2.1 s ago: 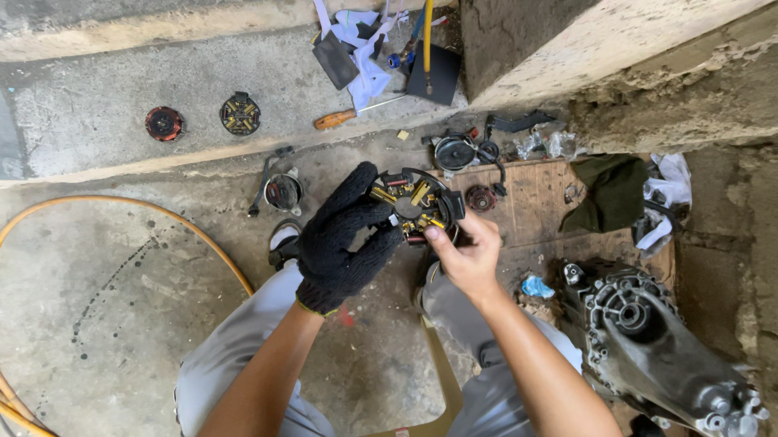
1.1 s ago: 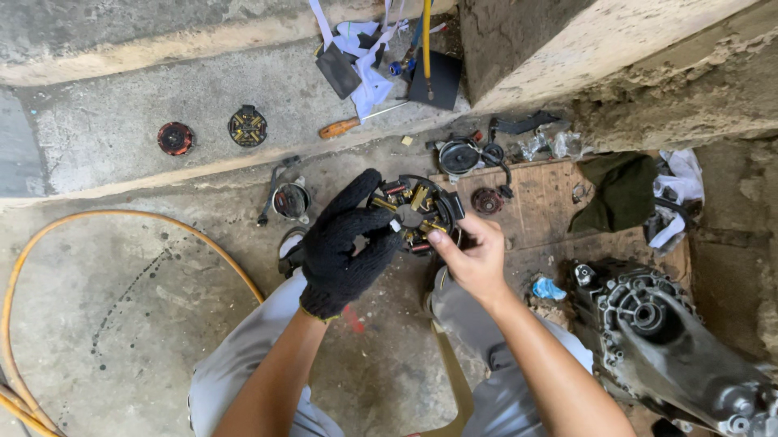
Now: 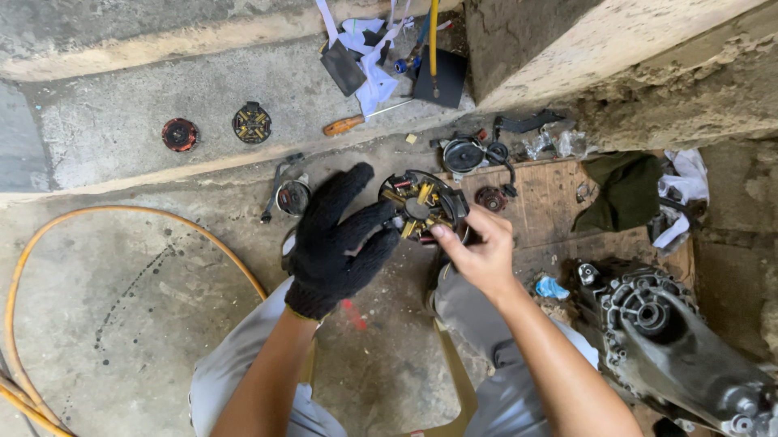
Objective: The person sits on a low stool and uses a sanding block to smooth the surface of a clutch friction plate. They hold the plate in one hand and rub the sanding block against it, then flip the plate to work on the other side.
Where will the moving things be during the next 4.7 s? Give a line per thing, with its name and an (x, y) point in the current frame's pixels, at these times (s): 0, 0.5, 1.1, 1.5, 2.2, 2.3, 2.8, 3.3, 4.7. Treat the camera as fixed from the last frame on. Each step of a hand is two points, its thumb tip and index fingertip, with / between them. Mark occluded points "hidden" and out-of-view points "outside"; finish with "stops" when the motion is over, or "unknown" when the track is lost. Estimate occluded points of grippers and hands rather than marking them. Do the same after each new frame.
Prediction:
round black plate with brass brush holders: (419, 208) (414, 205) (417, 208) (427, 206) (393, 193) (394, 192) (402, 181) (397, 176) hidden
dark gray sandpaper pad: hidden hidden hidden hidden (445, 225) (442, 223) (420, 220) (422, 215) (424, 214)
left hand: (390, 232)/(384, 204) (393, 224)/(385, 202) (391, 228)/(387, 205) (395, 220)/(388, 196) (375, 208)/(365, 186) (378, 213)/(370, 188) (377, 226)/(378, 187) (385, 222)/(381, 183) (394, 235)/(400, 207)
right hand: (435, 225)/(444, 215) (427, 225)/(463, 241) (430, 228)/(454, 228) (451, 221)/(458, 234) (460, 234)/(464, 171) (454, 224)/(459, 183) (417, 234)/(418, 211) (422, 227)/(416, 217) (429, 223)/(428, 216)

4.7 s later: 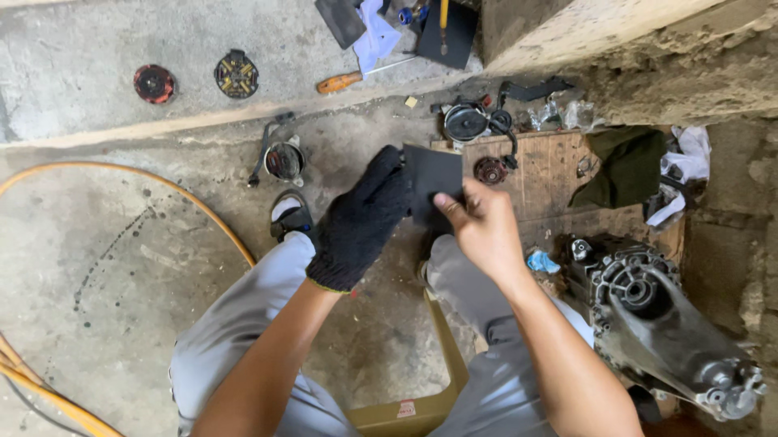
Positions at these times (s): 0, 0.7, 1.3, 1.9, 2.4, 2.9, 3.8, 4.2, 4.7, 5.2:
dark gray sandpaper pad: (433, 185) (436, 180) (435, 183) (437, 179) (443, 177) (443, 175) (447, 172) (439, 184) stops

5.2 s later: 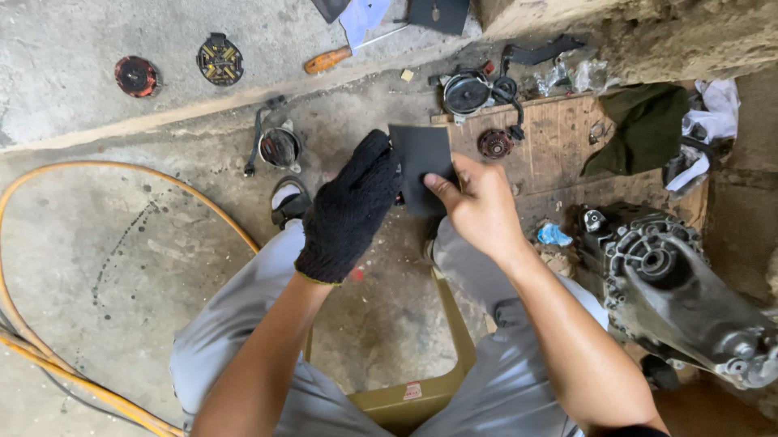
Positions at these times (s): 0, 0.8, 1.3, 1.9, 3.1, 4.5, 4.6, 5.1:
left hand: (385, 192)/(386, 145) (395, 193)/(402, 164) (397, 197)/(404, 169) (388, 193)/(396, 164) (389, 189)/(395, 160) (381, 183)/(385, 147) (385, 190)/(392, 157) (389, 194)/(399, 164)

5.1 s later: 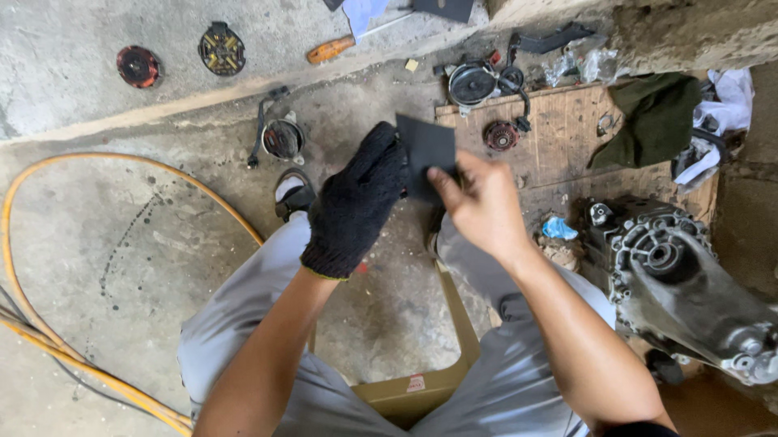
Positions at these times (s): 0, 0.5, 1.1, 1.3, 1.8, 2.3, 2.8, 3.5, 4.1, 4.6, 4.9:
dark gray sandpaper pad: (427, 157) (429, 153) (438, 132) (434, 135) (443, 132) (444, 130) (446, 130) (430, 137) stops
right hand: (434, 174)/(432, 165) (435, 170)/(435, 160) (433, 171)/(433, 143) (435, 171)/(435, 148) (440, 165)/(444, 147) (439, 169)/(444, 149) (438, 171)/(443, 153) (433, 175)/(436, 155) (430, 173)/(433, 153) (428, 175)/(431, 154) (431, 169)/(433, 148)

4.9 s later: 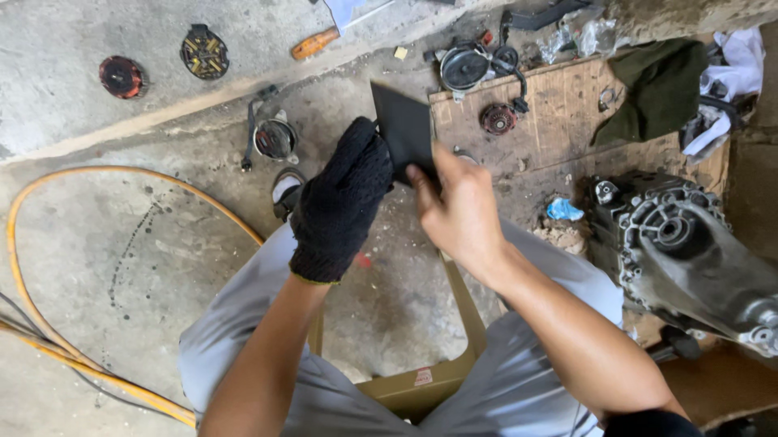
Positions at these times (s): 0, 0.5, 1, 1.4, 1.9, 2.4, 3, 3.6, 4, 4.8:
dark gray sandpaper pad: (404, 131) (414, 131) (425, 124) (420, 134) (415, 141) (435, 283) outside outside outside outside
left hand: (380, 174)/(381, 145) (376, 171)/(379, 140) (383, 174)/(388, 142) (384, 171)/(371, 126) (387, 170)/(391, 134) (395, 287)/(409, 242) outside outside outside outside
right hand: (410, 160)/(409, 138) (412, 153)/(415, 136) (419, 146)/(422, 124) (419, 155)/(417, 129) (411, 150)/(409, 126) (411, 291)/(423, 260) outside outside outside outside

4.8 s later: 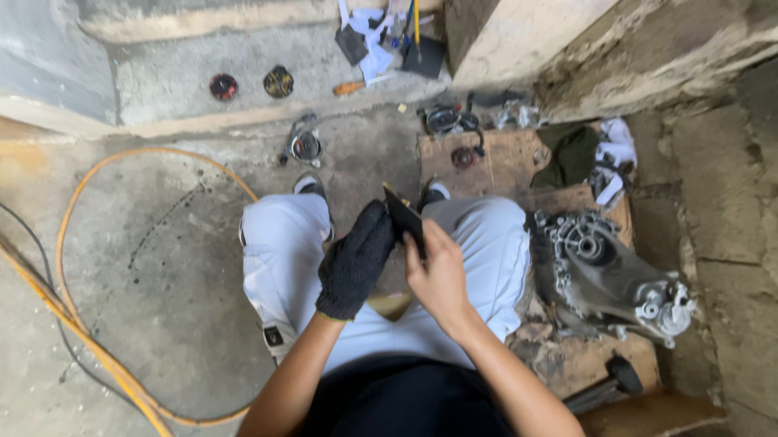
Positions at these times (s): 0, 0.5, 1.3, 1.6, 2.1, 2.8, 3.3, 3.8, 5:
round black plate with brass brush holders: hidden hidden hidden (398, 222) (421, 242) (347, 178) (407, 225) (419, 223) (428, 243)
dark gray sandpaper pad: (404, 218) (416, 213) (407, 212) (476, 199) (473, 210) (442, 207) (431, 211) (431, 253) (455, 226)
left hand: (375, 244)/(381, 208) (382, 237)/(391, 200) (382, 235)/(388, 210) (381, 229)/(376, 210) (395, 242)/(390, 221) (325, 183)/(318, 165) (381, 222)/(380, 200) (398, 225)/(388, 200) (405, 236)/(403, 220)
right hand: (408, 238)/(408, 228) (415, 231)/(416, 213) (412, 232)/(410, 219) (469, 210)/(481, 195) (469, 222)/(495, 178) (446, 213)/(465, 172) (433, 219)/(422, 227) (449, 227)/(432, 227) (457, 239)/(453, 239)

